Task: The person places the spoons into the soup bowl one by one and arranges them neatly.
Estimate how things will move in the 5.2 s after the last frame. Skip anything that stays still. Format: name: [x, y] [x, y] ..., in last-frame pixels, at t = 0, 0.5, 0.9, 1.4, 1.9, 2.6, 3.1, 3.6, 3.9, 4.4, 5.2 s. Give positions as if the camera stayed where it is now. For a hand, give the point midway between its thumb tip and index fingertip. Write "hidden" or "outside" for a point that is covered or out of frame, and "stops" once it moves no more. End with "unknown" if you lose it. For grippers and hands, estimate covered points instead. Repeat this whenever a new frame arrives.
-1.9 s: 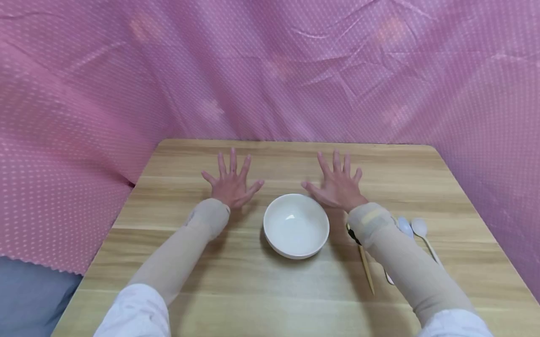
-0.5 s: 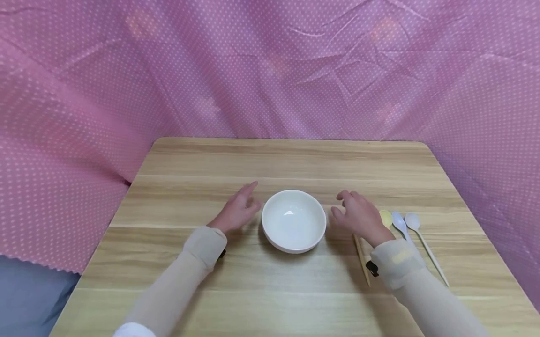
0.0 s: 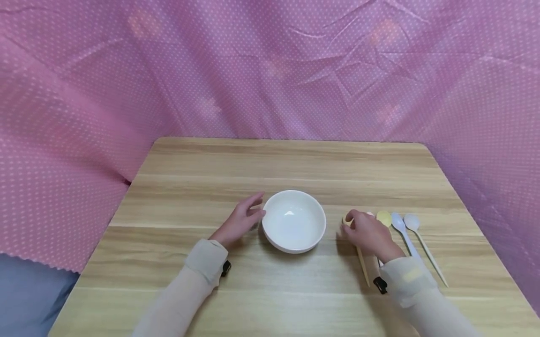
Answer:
yellow long-handled spoon: [359, 251] [359, 251] [359, 251] [357, 246] [353, 244] [356, 229] [357, 223] [358, 221] [356, 217] [353, 211] [332, 221]
left hand: [261, 202] [262, 204] [264, 207] [264, 211] stops
right hand: [341, 224] [352, 245] [356, 254] [357, 256] [355, 257] [360, 237] [364, 225] [366, 221] [366, 219] [364, 216] [343, 220]

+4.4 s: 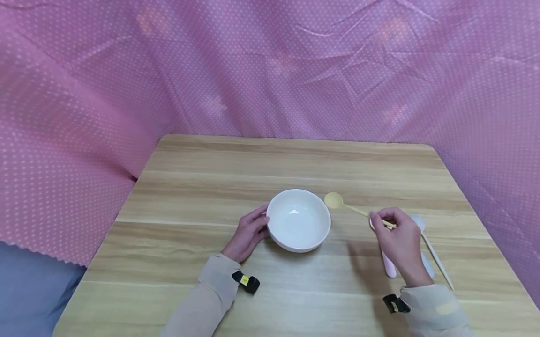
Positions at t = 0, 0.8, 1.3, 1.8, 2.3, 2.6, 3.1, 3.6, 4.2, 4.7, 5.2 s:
yellow long-handled spoon: [359, 211] [337, 220] [324, 226] [316, 227] [310, 225] stops
right hand: [369, 216] [348, 220] [335, 224] [325, 223] [320, 223] [320, 222] [333, 226] [357, 233] [378, 240] [395, 247] [399, 254]

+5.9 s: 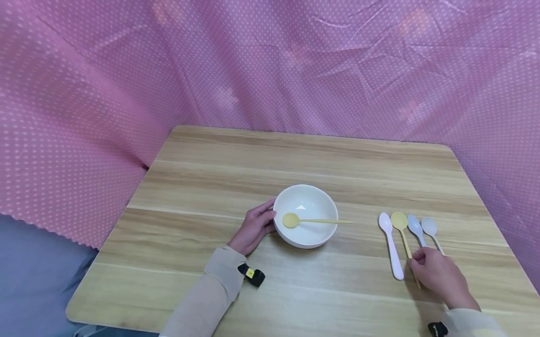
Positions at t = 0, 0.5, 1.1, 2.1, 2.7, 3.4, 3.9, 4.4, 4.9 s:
yellow long-handled spoon: [408, 248] [407, 245] [409, 239] [413, 231] [416, 226] [409, 220] [395, 216] [378, 210] [371, 210]
right hand: [407, 260] [406, 259] [410, 251] [420, 237] [426, 230] [420, 226] [407, 221] [392, 216] [383, 216]

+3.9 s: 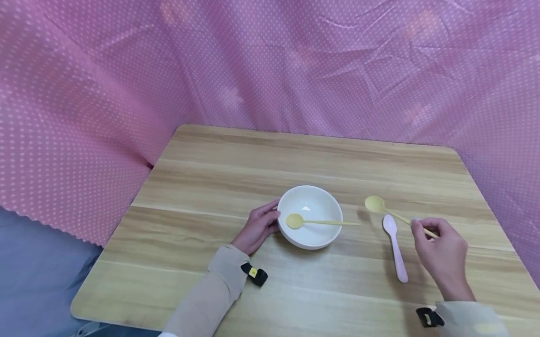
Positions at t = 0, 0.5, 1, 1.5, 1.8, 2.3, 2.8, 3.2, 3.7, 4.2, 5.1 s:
yellow long-handled spoon: [401, 218] [385, 213] [377, 212] [369, 213] [358, 214] [346, 218] [333, 224] [326, 225] [321, 226] stops
right hand: [413, 223] [397, 219] [388, 218] [380, 217] [370, 218] [356, 221] [344, 226] [336, 227] [330, 228] stops

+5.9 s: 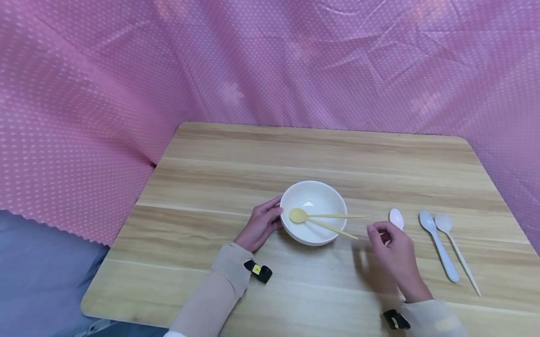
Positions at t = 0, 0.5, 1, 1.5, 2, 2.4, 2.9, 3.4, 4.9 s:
right hand: [365, 228] [384, 233] [402, 237] [418, 243] [428, 248] [439, 251] [452, 260] [465, 275] [467, 279]

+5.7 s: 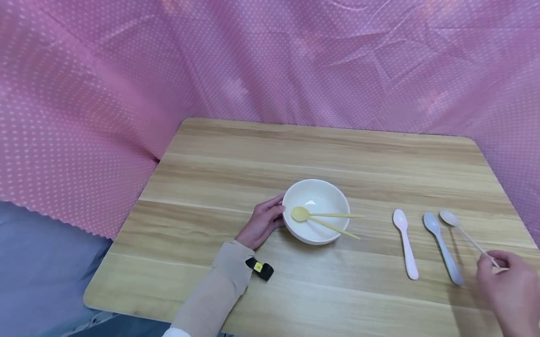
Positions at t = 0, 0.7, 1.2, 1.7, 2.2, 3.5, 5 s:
light grey long-handled spoon: [470, 240] [471, 231] [471, 229] [453, 221] [424, 212] [366, 204] [327, 217]
right hand: [484, 255] [487, 241] [486, 232] [469, 223] [445, 215] [381, 209] [345, 221]

